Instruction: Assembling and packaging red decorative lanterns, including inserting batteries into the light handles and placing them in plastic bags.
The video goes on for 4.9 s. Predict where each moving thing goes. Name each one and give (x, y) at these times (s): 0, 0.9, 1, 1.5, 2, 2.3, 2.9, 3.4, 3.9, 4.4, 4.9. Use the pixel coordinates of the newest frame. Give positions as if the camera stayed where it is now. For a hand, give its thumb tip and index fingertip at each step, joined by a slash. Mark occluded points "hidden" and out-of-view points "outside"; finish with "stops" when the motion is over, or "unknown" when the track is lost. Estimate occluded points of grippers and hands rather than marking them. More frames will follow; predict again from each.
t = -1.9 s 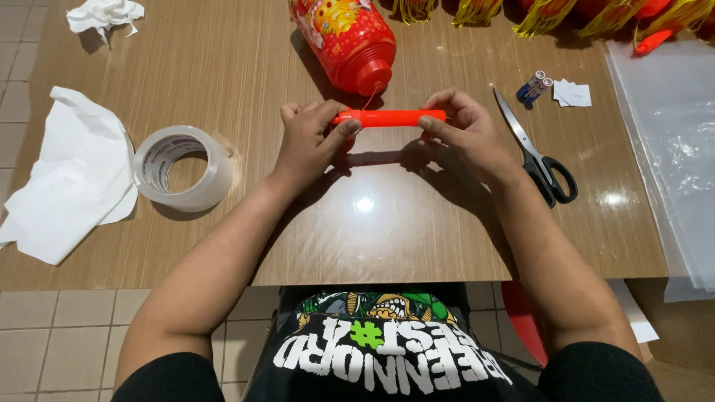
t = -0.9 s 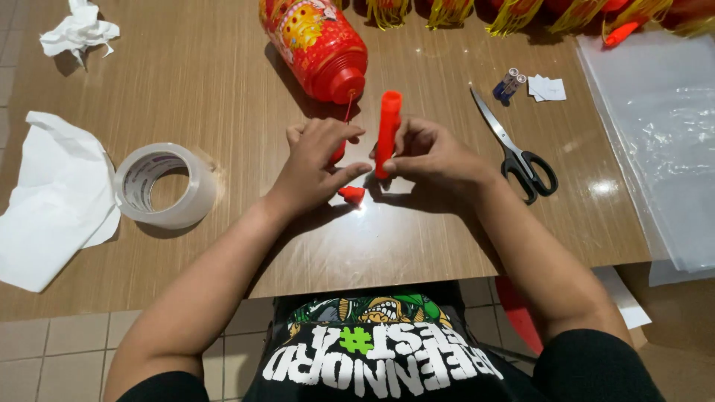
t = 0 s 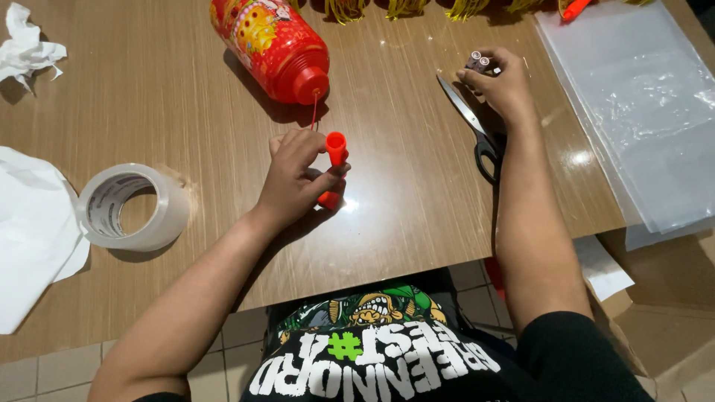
red handle tube: (336, 154) (351, 167) (350, 166) (351, 166) (352, 165) (349, 165) (342, 154) (383, 111) (362, 139) (349, 154) (350, 154)
red handle cap with wire: (328, 200) (328, 200) (328, 200) (328, 200) (328, 200) (328, 200) (328, 200) (317, 200) (301, 154) (312, 159) (315, 158)
blue and white AA battery: (474, 63) (370, 131) (367, 135) (354, 146) hidden hidden hidden hidden hidden hidden hidden
blue and white AA battery: (483, 67) (389, 127) (385, 130) (387, 122) (361, 135) (353, 143) (343, 135) (387, 67) (332, 138) hidden hidden
left hand: (347, 167)/(337, 162) (357, 176)/(348, 163) (357, 176)/(348, 163) (355, 177)/(349, 164) (354, 181)/(350, 161) (353, 176)/(345, 163) (349, 171)/(343, 156) (330, 216)/(331, 191) (309, 167)/(313, 135) (326, 175)/(320, 158) (327, 170)/(323, 160)
right hand: (458, 76)/(473, 54) (364, 147)/(365, 124) (360, 153)/(360, 130) (360, 143)/(357, 113) (336, 150)/(335, 122) (343, 153)/(333, 113) (350, 150)/(340, 111) (384, 88)/(386, 86) (341, 156)/(342, 132) (342, 169)/(336, 148) (341, 168)/(337, 148)

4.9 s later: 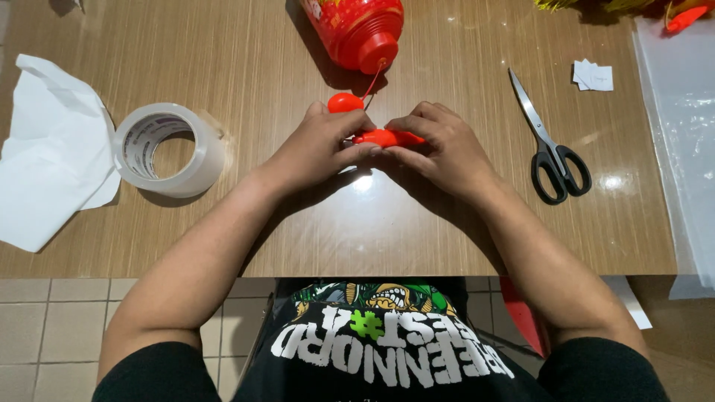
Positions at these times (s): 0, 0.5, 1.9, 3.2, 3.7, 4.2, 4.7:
red handle cap with wire: (368, 137) (369, 133) (367, 136) (364, 130) (363, 124) (360, 121) (358, 118)
left hand: (374, 152)/(371, 139) (375, 149)/(371, 117) (375, 149)/(368, 133) (369, 138)/(361, 123) (364, 137)/(358, 120) (363, 132)/(360, 114) (361, 129)/(361, 108)
right hand: (389, 151)/(388, 130) (389, 150)/(389, 126) (388, 152)/(387, 129) (384, 165)/(387, 123) (395, 156)/(397, 118) (400, 147)/(399, 141) (407, 140)/(400, 144)

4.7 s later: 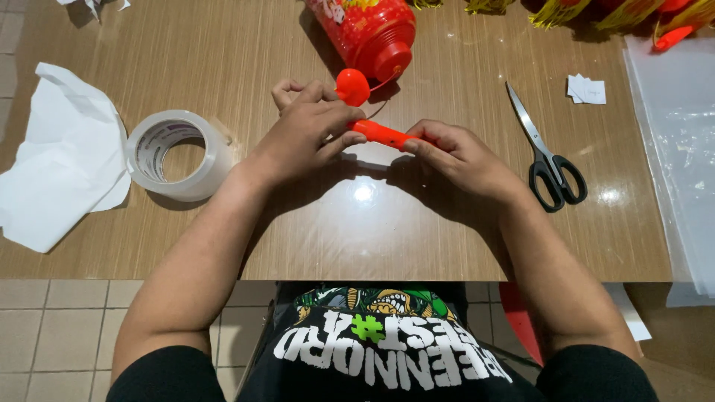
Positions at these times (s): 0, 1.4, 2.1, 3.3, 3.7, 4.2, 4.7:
red decorated lantern: (366, 29) (366, 29) (346, 31) (379, 163) (304, 81) (317, 90) (316, 83)
red handle tube: (397, 138) (393, 146) (422, 142) (452, 16) (433, 80) (424, 98) (409, 99)
red handle cap with wire: (361, 126) (368, 134) (387, 124) hidden (418, 24) (411, 69) (395, 71)
left hand: (364, 136)/(363, 116) (366, 150)/(371, 132) (292, 74)/(315, 55) (329, 154)/(402, 118) (221, 77)/(294, 44) (252, 83)/(308, 43) (259, 74)/(310, 49)
right hand: (407, 147)/(401, 151) (403, 153)/(377, 141) (428, 153)/(402, 143) outside (430, 66)/(418, 58) (414, 96)/(424, 113) (409, 103)/(401, 96)

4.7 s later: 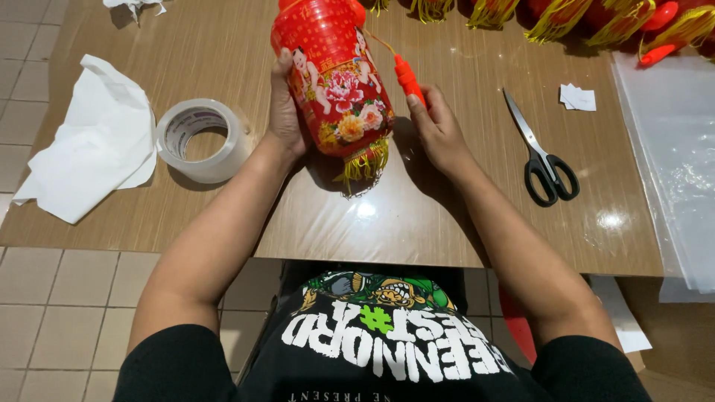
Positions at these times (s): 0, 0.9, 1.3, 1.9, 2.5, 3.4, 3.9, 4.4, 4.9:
red decorated lantern: (332, 76) (298, 97) (339, 101) (366, 131) (363, 120) (335, 62) (332, 41) (316, 34) (309, 35)
red handle tube: (414, 94) (452, 76) (448, 73) (455, 77) (451, 78) (454, 81) (430, 95) (394, 126) (399, 142)
red handle cap with wire: (402, 68) (448, 44) (446, 42) (454, 39) (447, 45) (451, 44) (420, 65) (373, 113) (376, 135)
left hand: (286, 57)/(328, 44) (282, 58)/(355, 52) (281, 61)/(356, 54) (339, 101)/(379, 108) (334, 95)/(380, 100) (322, 111)/(336, 41) (328, 99)/(331, 44) (368, 119)/(375, 96) (383, 150)/(371, 139)
right hand: (414, 97)/(408, 91) (451, 71)/(451, 92) (447, 77)/(444, 86) (455, 72)/(453, 85) (451, 76)/(450, 91) (436, 85)/(449, 87) (415, 99)/(428, 98) (389, 134)/(383, 129) (393, 149)/(384, 144)

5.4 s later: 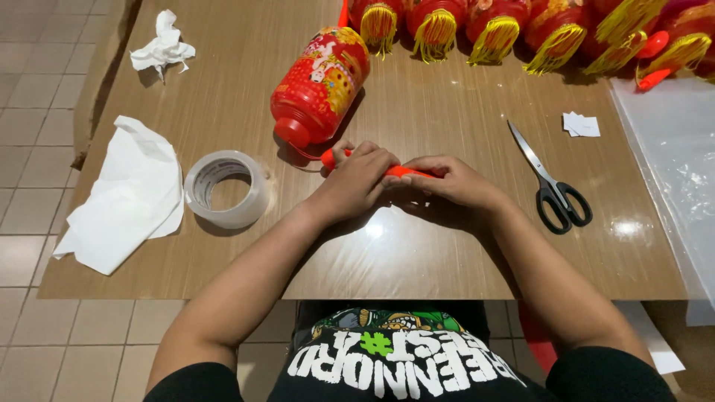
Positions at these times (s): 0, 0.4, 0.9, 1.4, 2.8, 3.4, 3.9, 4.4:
left hand: (399, 181)/(396, 167) (403, 173)/(399, 161) (404, 177)/(396, 174) (405, 192)/(400, 175) (399, 174)/(385, 169) (398, 168)/(381, 172) stops
right hand: (399, 183)/(393, 174) (404, 183)/(396, 166) (406, 183)/(402, 167) (405, 184)/(393, 176) (416, 182)/(407, 173) (422, 183)/(416, 165) (417, 186)/(415, 168) (413, 184)/(407, 165)

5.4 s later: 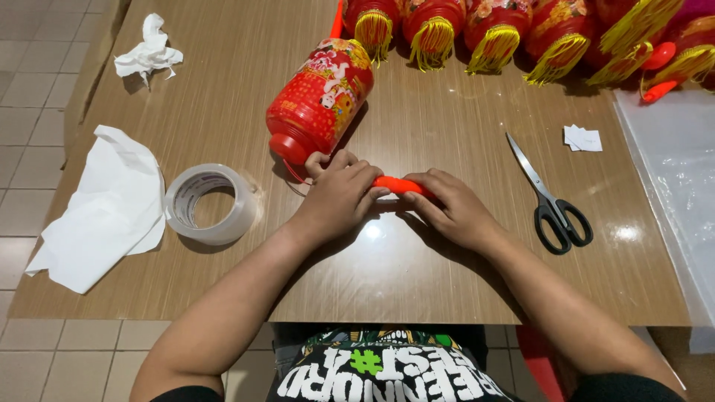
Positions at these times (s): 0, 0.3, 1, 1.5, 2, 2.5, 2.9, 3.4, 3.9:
red handle tube: (407, 188) (416, 185) (429, 176) (417, 192) (418, 189) (430, 178) (431, 183) (434, 180) (435, 167)
blue and white AA battery: hidden (391, 184) (403, 171) (391, 196) (389, 191) (346, 145) (310, 191) (339, 223) hidden
left hand: (387, 192)/(380, 177) (384, 180)/(370, 185) (388, 203)/(380, 183) (396, 206)/(394, 183) (397, 202)/(388, 189) (347, 150)/(344, 139) (305, 184)/(302, 174) (343, 232)/(340, 222) (384, 219)/(373, 195)
right hand: (409, 198)/(401, 179) (413, 198)/(408, 176) (423, 188)/(425, 162) (418, 203)/(409, 182) (417, 201)/(409, 178) (425, 190)/(421, 165) (423, 195)/(421, 171) (425, 192)/(426, 165) (433, 181)/(433, 159)

